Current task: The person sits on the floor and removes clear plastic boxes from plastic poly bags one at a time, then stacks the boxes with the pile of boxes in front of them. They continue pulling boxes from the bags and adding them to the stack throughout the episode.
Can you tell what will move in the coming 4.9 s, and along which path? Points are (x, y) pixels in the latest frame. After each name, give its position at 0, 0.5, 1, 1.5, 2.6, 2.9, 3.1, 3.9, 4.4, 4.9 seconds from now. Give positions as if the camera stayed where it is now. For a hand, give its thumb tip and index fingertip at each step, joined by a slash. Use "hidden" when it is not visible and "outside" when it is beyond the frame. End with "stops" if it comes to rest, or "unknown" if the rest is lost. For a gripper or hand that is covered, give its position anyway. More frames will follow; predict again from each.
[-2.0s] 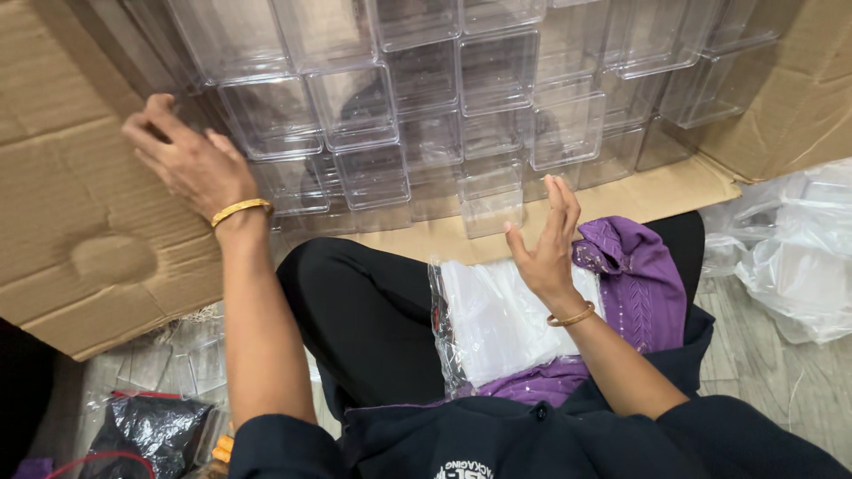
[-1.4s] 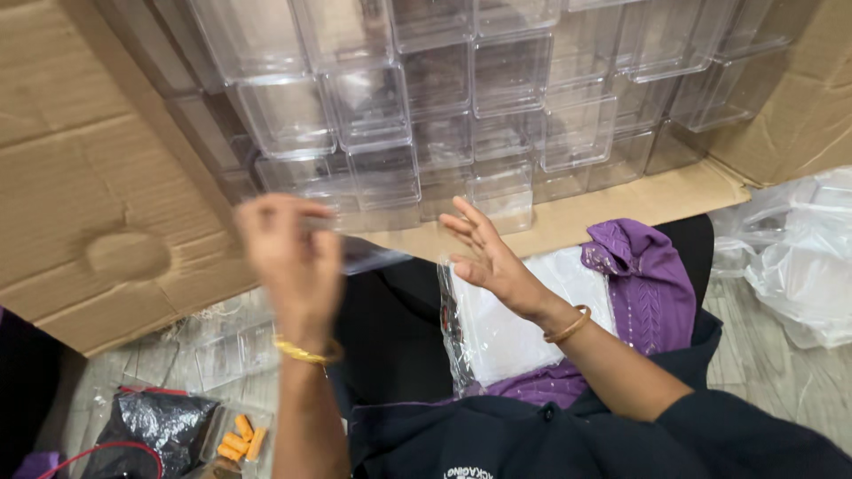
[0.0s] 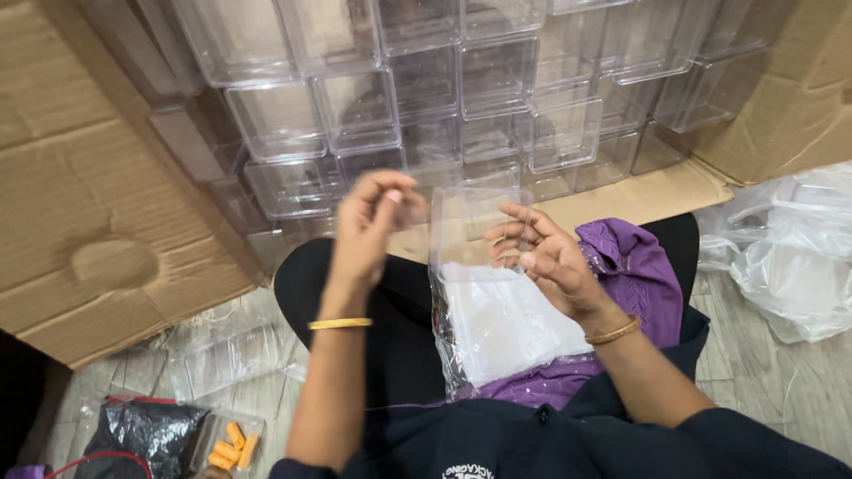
clear plastic lid: (479, 233) (451, 223) (466, 220) (470, 219) (471, 234) (472, 234) (476, 236) (466, 236) (473, 218) (489, 145)
clear plastic box: (423, 206) (446, 224) (452, 219) (452, 220) (457, 234) (458, 233) (462, 235) (464, 238) (472, 223) (489, 151)
left hand: (393, 188)/(404, 180) (403, 202)/(443, 206) (416, 204)/(444, 201) (425, 202)/(456, 193) (474, 272)/(444, 181) (476, 272)/(447, 187) (478, 275)/(459, 197) (427, 212)/(447, 202) (430, 214)/(444, 195) (443, 217)/(441, 198)
right hand: (521, 260)/(505, 206) (474, 281)/(484, 193) (474, 259)/(500, 173) (465, 275)/(476, 167) (477, 290)/(473, 197) (477, 288)/(470, 200) (481, 287)/(470, 203) (466, 265)/(478, 214) (484, 244)/(502, 181) (497, 161)/(523, 111)

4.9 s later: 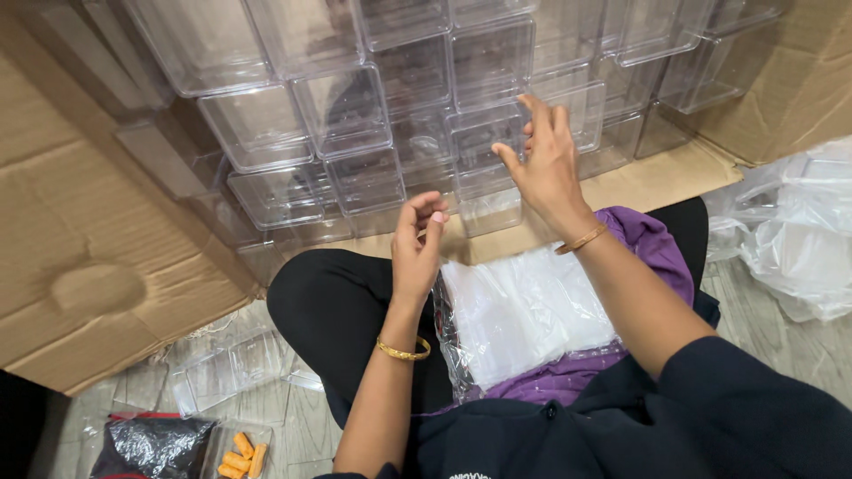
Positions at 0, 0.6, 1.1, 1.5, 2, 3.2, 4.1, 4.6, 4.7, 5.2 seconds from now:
clear plastic box with lid: (113, 67) (105, 46) (79, 55) (471, 223) (474, 221) (471, 236) (560, 191) stops
clear plastic box: (169, 153) (169, 153) (169, 153) (169, 153) (169, 153) (169, 153) (176, 135) (321, 235) (460, 237) (456, 241)
clear plastic lid: hidden hidden hidden hidden hidden hidden hidden hidden (227, 218) (221, 202)
left hand: (441, 215)/(438, 195) (158, 75)/(54, 16) (128, 92)/(20, 35) (461, 205)/(450, 168) (445, 202)/(452, 182) (453, 205)/(462, 192) (197, 149)/(155, 120) (329, 220)/(297, 195) (439, 237)/(424, 209) (241, 203)/(218, 167)
right hand: (495, 152)/(520, 99) (547, 169)/(572, 120) (544, 184)/(576, 120) (465, 271)/(455, 183) (473, 267)/(477, 186) (476, 282)/(473, 188) (520, 213)/(602, 158) (544, 218)/(565, 165) (520, 255)/(515, 197) (476, 255)/(484, 205)

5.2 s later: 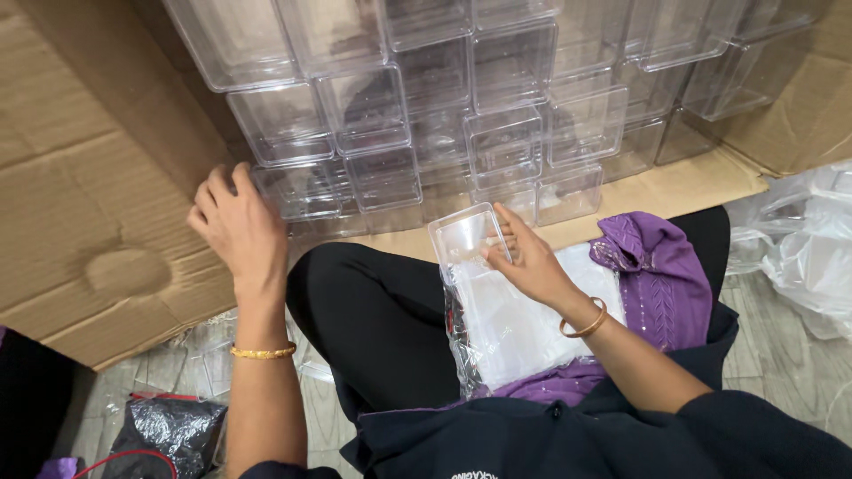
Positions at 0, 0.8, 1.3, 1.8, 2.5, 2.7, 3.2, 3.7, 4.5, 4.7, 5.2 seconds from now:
clear plastic box: (469, 241) (514, 213) (518, 244) (536, 234) (545, 248) (535, 238) (508, 263) (509, 245) (496, 236) (491, 237) (489, 259)
clear plastic lid: (242, 193) (404, 237) (394, 227) stops
clear plastic lid: hidden (270, 346) (270, 346) (270, 346) (270, 347) (250, 366) (463, 236) (484, 225) (472, 236) (472, 237) hidden
left hand: (261, 195)/(241, 160) (410, 239)/(391, 213) (267, 333)/(262, 328) (293, 376)/(286, 370) (312, 364)/(264, 358) (258, 375)/(233, 321) (419, 220)/(445, 176) (482, 250)/(453, 192) (446, 226)/(462, 202) (450, 227)/(466, 204) (477, 250)/(485, 217)
right hand: (488, 256)/(499, 206) (547, 214)/(563, 175) (560, 211)/(539, 201) (587, 194)/(565, 186) (592, 222)/(570, 206) (584, 224)/(574, 191) (536, 238)/(518, 221) (531, 199)/(521, 179) (495, 281)/(487, 249) (500, 283)/(504, 237) (440, 379)/(427, 295)

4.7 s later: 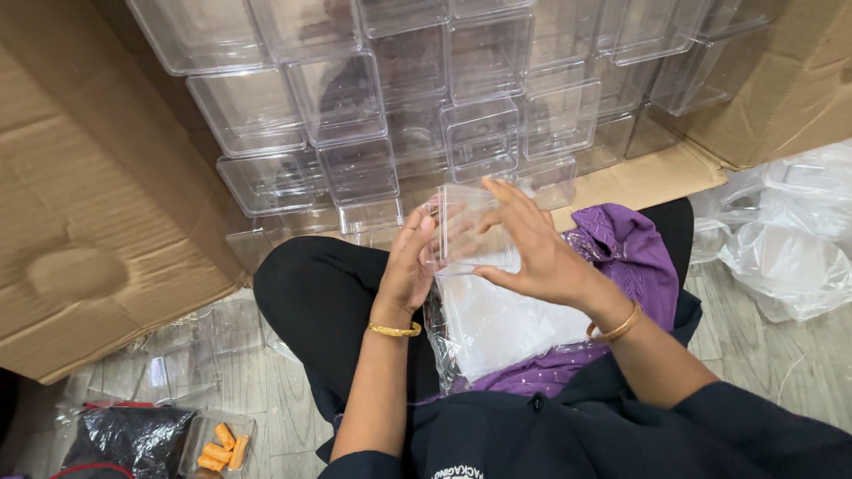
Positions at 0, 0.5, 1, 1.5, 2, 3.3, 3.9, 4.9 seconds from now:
clear plastic box: (469, 229) (467, 251) (426, 270) (430, 270) (431, 271) (434, 275) (430, 267) (514, 154)
left hand: (427, 219)/(443, 197) (455, 242)/(462, 210) (219, 290)/(228, 285) (348, 260)/(343, 258) (354, 260)/(348, 255) (362, 273)/(348, 257) (302, 305)/(279, 280) (443, 199)/(457, 155)
right hand: (478, 274)/(481, 228) (419, 371)/(406, 286) (452, 265)/(444, 258) (457, 262)/(445, 260) (458, 263)/(446, 262) (461, 265)/(449, 264) (462, 257)/(450, 244) (519, 174)/(537, 130)

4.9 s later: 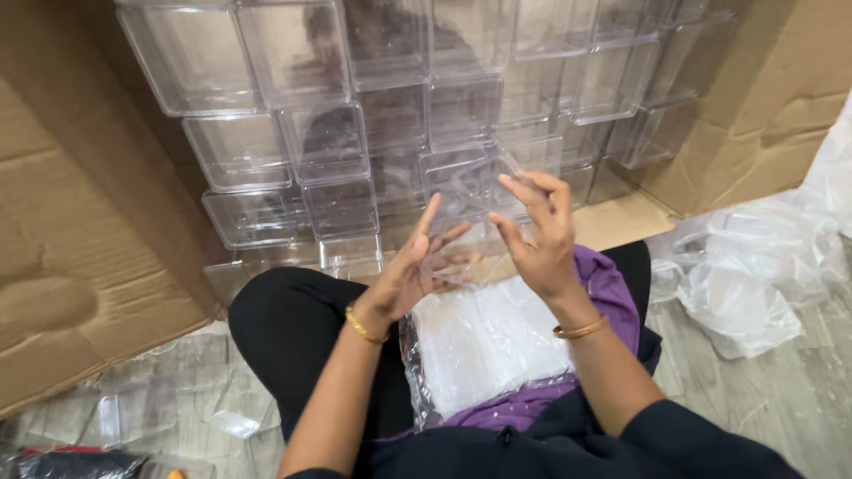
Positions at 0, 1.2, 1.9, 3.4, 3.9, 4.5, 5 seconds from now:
clear plastic box: (486, 200) (461, 254) (455, 261) (496, 253) stops
clear plastic lid: (459, 253) (429, 256) (437, 260) (495, 240) stops
left hand: (420, 239)/(434, 198) (407, 235)/(439, 219) (423, 244)/(450, 229) (803, 374)/outside (825, 338)/outside (698, 295)/(734, 225) (438, 255)/(423, 260)
right hand: (490, 217)/(506, 179) (470, 289)/(483, 220) (463, 315)/(464, 214) unknown

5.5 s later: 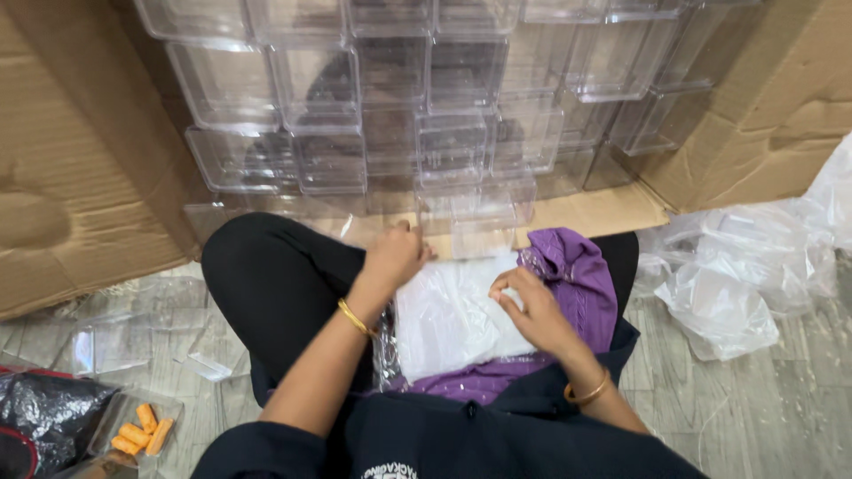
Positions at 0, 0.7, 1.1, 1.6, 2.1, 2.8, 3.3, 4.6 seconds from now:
translucent white poly bag: (457, 314) (457, 314) (450, 319) (453, 320) (525, 198) (470, 277) (456, 295) (454, 287)
left hand: (434, 251)/(418, 239) (431, 258)/(424, 259) (430, 250)/(423, 250) (459, 266)/(457, 263) (461, 300)/(461, 281) (467, 254)/(479, 250) (456, 222)/(450, 226) (441, 245)/(446, 234)
right hand: (497, 298)/(498, 295) (465, 293)/(466, 277) (469, 296)/(469, 280) (462, 305)/(468, 289) (585, 227)/(582, 216) (508, 236)/(511, 205) (492, 244)/(488, 240) (521, 240)/(519, 228)

